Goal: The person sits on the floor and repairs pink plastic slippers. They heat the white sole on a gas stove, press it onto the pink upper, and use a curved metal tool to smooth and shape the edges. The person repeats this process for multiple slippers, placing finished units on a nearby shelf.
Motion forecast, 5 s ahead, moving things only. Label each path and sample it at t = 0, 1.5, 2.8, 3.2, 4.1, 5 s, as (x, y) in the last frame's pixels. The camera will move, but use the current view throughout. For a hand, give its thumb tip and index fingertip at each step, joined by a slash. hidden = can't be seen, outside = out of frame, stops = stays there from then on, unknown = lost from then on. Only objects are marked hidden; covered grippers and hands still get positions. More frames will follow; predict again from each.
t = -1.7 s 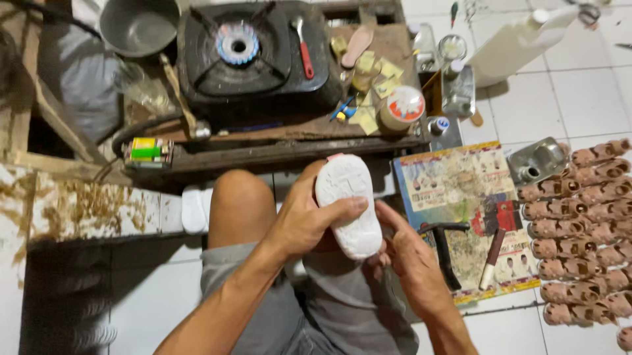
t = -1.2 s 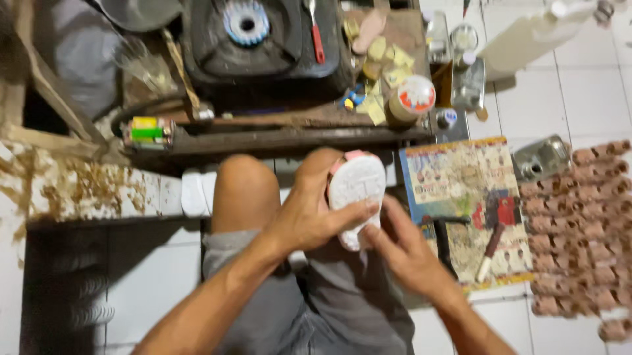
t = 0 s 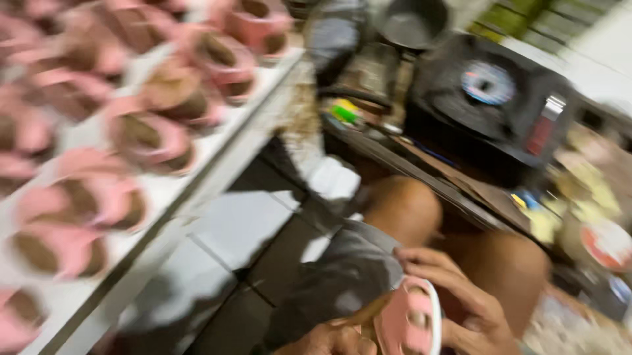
pink sandal with white sole: (407, 320) outside hidden hidden hidden hidden
pink sandal upper on brown last: hidden (346, 334) (545, 120) (534, 140) (572, 139) (548, 123)
white ribbed sole: hidden hidden (378, 133) (365, 146) (540, 8) (473, 30)
left hand: outside/(407, 298) outside (397, 140)/(387, 126) (369, 134)/(365, 139) (525, 34)/outside (477, 28)/(477, 23)
right hand: (415, 329)/(407, 279) (347, 314)/(333, 285) (591, 109)/(547, 95) (580, 124)/(538, 114) (624, 127)/(582, 112) (597, 109)/(561, 96)

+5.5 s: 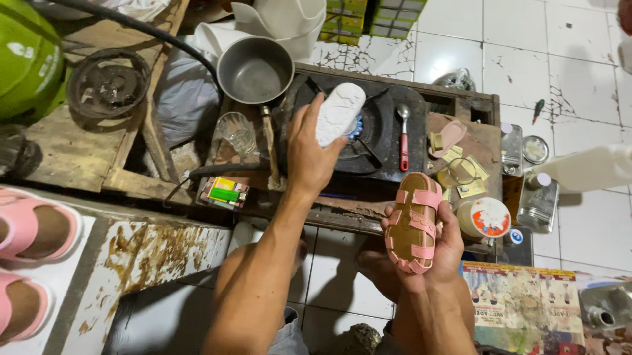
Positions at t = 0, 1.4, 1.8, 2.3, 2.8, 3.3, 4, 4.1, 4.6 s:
pink sandal upper on brown last: (414, 223) (295, 76) (312, 116) (354, 190) (428, 253) (429, 246) (434, 240) (431, 242) (426, 235)
white ribbed sole: (339, 113) (251, 130) (237, 123) (245, 134) (230, 279) (242, 267) (251, 269) stops
left hand: (342, 140)/(318, 94) (226, 109)/(232, 98) (177, 115)/(222, 90) (235, 125)/(235, 103) (222, 266)/(214, 259) (241, 258)/(237, 246) (234, 259)/(218, 254) (240, 256)/(228, 245) (227, 244)/(220, 254)
right hand: (444, 202)/(408, 188) (284, 72)/(296, 59) (291, 105)/(313, 102) (368, 160)/(363, 167) (449, 232)/(429, 228) (457, 230)/(432, 221) (463, 221)/(439, 217) (460, 222)/(435, 216) (453, 216)/(427, 208)

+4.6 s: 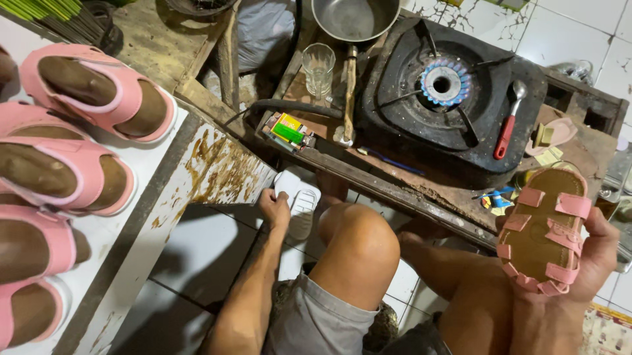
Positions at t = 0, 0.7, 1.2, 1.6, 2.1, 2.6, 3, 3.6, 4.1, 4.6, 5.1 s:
pink sandal upper on brown last: (544, 231) (535, 228) (553, 253) (581, 251) (609, 248) (577, 226) (571, 217) (483, 63) (459, 63) (466, 62) (469, 77)
white ribbed sole: (286, 185) (278, 181) (322, 243) (510, 46) (508, 58) (431, 18) (483, 41) (428, 137) (397, 120) (396, 119) (418, 139)
left hand: (284, 181)/(275, 189) (286, 180)/(280, 175) (337, 259)/(332, 225) (495, 85)/(493, 27) (519, 83)/(504, 13) (461, 15)/(451, 8) (487, 60)/outside (429, 105)/(437, 89) (359, 74)/(410, 75) (356, 72)/(408, 71) (371, 86)/(431, 74)
right hand: (595, 218)/(560, 200) (588, 213)/(547, 194) (614, 238)/(564, 211) outside/(597, 209) outside/(629, 201) outside/(603, 177) (630, 195)/(584, 169) (501, 47)/(500, 50) (443, 42)/(461, 48) (453, 51)/(470, 53) (486, 48)/(488, 61)

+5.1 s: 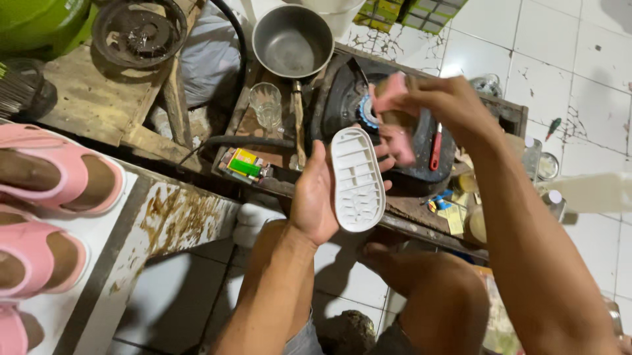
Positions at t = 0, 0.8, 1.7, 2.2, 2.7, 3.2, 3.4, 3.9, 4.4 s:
pink sandal upper on brown last: (394, 118) outside outside outside outside outside outside outside outside
white ribbed sole: (357, 179) outside outside outside outside outside outside outside outside
left hand: (312, 141)/(360, 126) outside/(431, 326) outside outside outside outside outside outside outside
right hand: (402, 97)/(407, 105) outside outside outside outside outside outside outside outside

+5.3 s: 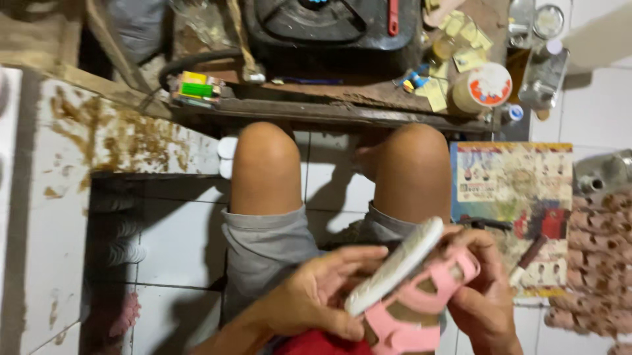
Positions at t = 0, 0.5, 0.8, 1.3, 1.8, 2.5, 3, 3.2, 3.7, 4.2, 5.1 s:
pink sandal upper on brown last: (420, 301) (361, 310) (358, 309) (361, 308) (363, 301) (335, 171) (374, 122) (376, 121) (377, 195) (362, 252) (375, 271)
white ribbed sole: (395, 266) (355, 265) (353, 266) (355, 269) (356, 269) (363, 180) (368, 138) (369, 137) (392, 238) (386, 233) (397, 251)
left hand: (358, 339)/(386, 259) (327, 274)/(353, 268) (325, 275)/(352, 279) (333, 283)/(354, 273) (359, 307)/(359, 264) (365, 206)/(346, 134) (384, 156)/(376, 101) (392, 144)/(383, 95) (417, 236)/(418, 189) (347, 236)/(356, 194) (394, 283)/(381, 229)
right hand: (458, 292)/(453, 242) (367, 307)/(382, 266) (365, 306)/(378, 268) (365, 306)/(381, 268) (373, 301)/(383, 242) (357, 240)/(379, 205) (400, 145)/(404, 117) (396, 140)/(406, 121) (430, 206)/(384, 199) (404, 260)/(410, 212) (415, 263)/(413, 238)

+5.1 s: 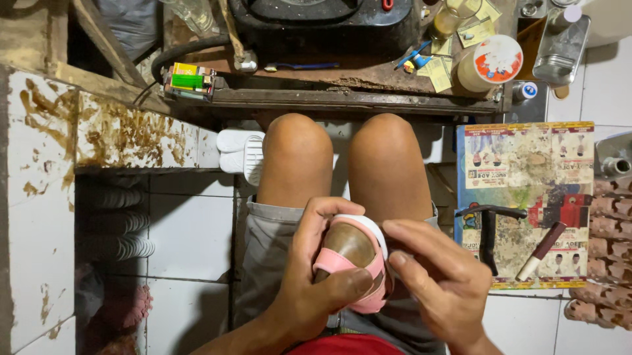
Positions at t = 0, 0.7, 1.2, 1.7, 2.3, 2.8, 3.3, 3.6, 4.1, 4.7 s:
pink sandal upper on brown last: (351, 264) (410, 263) (374, 238) (341, 201) (339, 171) (341, 186) (353, 195) (354, 197) (406, 251) (367, 218)
white ribbed sole: (375, 242) (369, 246) (394, 218) (363, 189) (357, 158) (365, 179) (375, 184) (376, 184) (387, 229) (373, 202)
cobbler's hammer with curved metal head: (488, 232) (488, 232) (488, 232) (483, 230) (432, 168) (444, 214) (450, 245) (453, 264) (497, 256) (461, 187)
left hand: (365, 278)/(357, 218) (350, 220)/(371, 208) (375, 226)/(371, 172) (321, 177)/(339, 151) (338, 166)/(349, 141) (331, 167)/(350, 147) (333, 168)/(349, 148) (323, 163)/(340, 148) (393, 233)/(413, 216) (378, 244)/(371, 207)
right hand: (398, 255)/(395, 227) (447, 298)/(419, 205) (435, 226)/(436, 197) (462, 207)/(469, 196) (387, 167)/(375, 160) (407, 212)/(389, 203) (421, 237)/(401, 225) (432, 251)/(408, 234) (496, 238)/(440, 227) (428, 208)/(399, 203)

